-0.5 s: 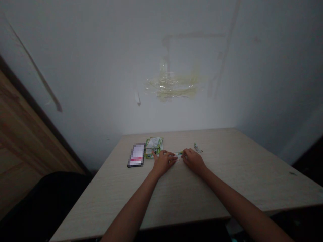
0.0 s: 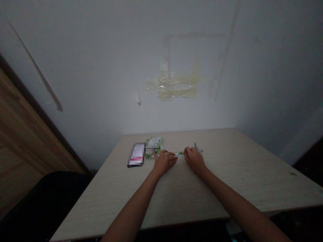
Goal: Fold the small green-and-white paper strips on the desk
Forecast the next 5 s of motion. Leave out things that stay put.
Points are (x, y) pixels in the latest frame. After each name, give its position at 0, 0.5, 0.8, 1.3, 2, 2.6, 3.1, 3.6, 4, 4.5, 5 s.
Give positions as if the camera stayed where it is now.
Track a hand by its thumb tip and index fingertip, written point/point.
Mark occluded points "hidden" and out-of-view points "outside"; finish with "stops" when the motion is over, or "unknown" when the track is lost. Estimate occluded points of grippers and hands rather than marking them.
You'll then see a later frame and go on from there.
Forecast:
right hand: (186, 153)/(185, 153) (183, 159)/(180, 157) (183, 159)/(179, 158) (178, 161)/(179, 161) (180, 160)/(179, 161) (181, 160)/(180, 161) (180, 160)/(180, 161) (180, 161)/(178, 160) (180, 161)/(178, 161) (181, 160)/(176, 158) (181, 159)/(175, 158)

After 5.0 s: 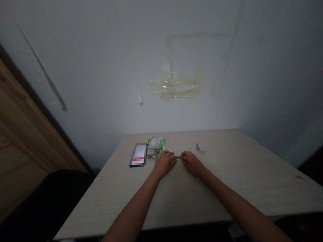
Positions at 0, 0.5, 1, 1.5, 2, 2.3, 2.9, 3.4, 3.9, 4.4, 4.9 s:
left hand: (176, 161)/(179, 158) (176, 161)/(178, 160) (176, 161)/(177, 161) (176, 161)/(177, 161) (173, 160)/(174, 159) (174, 160)/(175, 159) (174, 162)/(175, 159) (177, 163)/(176, 162) (178, 166)/(178, 161) (178, 166)/(179, 161) (179, 169)/(180, 163)

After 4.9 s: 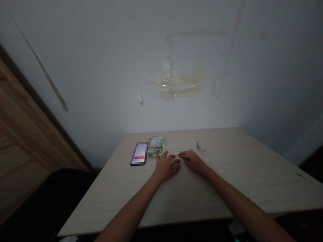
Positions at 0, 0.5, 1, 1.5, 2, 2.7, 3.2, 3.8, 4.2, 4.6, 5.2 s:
left hand: (180, 167)/(180, 161) (179, 168)/(181, 162) (179, 165)/(180, 161) (174, 159)/(174, 157) (174, 159)/(174, 157) (174, 160)/(174, 157) (174, 161)/(176, 159) (178, 165)/(180, 161) (179, 166)/(182, 161) (181, 167)/(183, 163) (173, 159)/(173, 156)

